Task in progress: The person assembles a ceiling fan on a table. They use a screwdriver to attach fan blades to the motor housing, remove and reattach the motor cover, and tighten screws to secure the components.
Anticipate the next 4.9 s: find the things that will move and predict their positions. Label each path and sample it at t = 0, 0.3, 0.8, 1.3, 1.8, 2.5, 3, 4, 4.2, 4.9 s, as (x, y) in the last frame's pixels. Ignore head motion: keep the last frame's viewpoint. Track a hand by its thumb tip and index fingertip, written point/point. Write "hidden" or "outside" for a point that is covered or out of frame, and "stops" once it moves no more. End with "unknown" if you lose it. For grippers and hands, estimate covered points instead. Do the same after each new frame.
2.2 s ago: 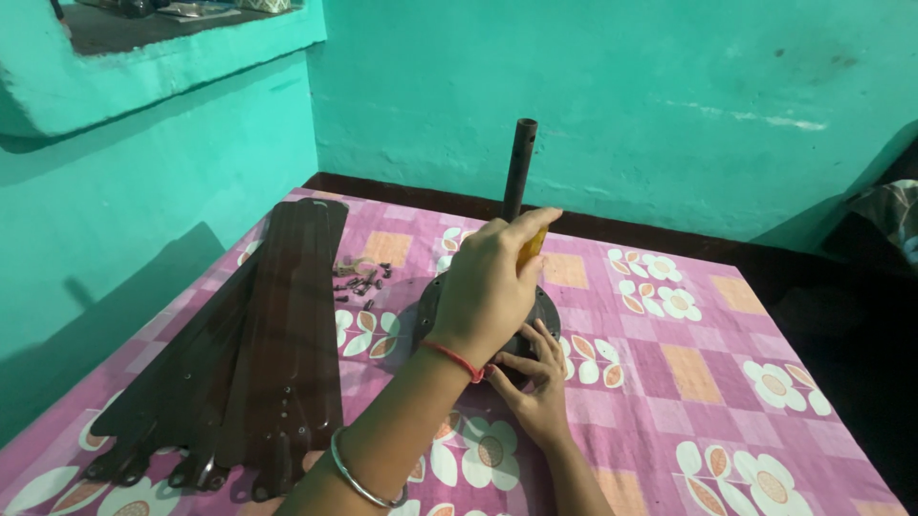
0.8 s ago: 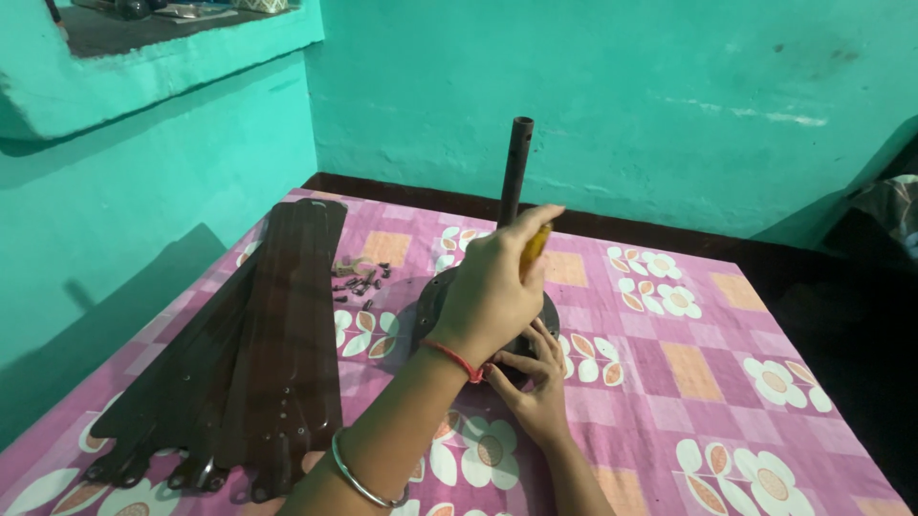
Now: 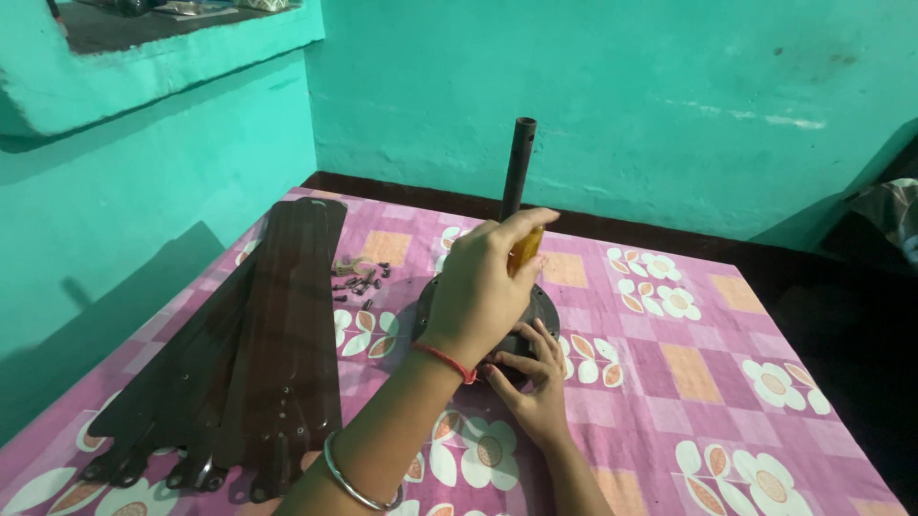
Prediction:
left hand: (538, 260)/(545, 214) (535, 264)/(547, 211) (545, 268)/(543, 208) (539, 264)/(543, 203) (551, 279)/(548, 213) (545, 272)/(553, 211) (551, 275)/(547, 216) (553, 266)/(565, 198) (555, 267)/(552, 213) (550, 269)/(522, 227)

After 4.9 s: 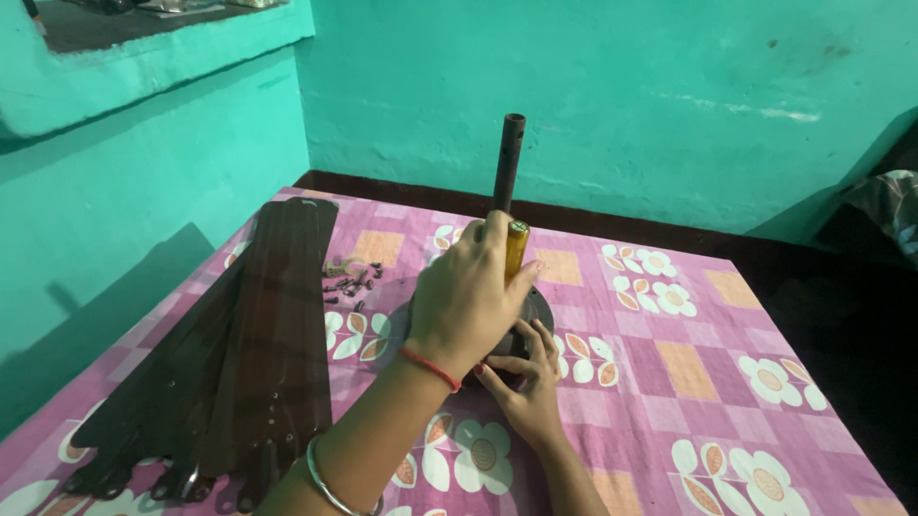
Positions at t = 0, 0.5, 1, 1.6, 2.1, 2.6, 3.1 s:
left hand: (536, 268)/(507, 226) (527, 255)/(532, 202) (543, 261)/(534, 212) (527, 249)/(520, 189) (520, 256)/(515, 200) (522, 257)/(505, 205) (518, 255)/(501, 204)

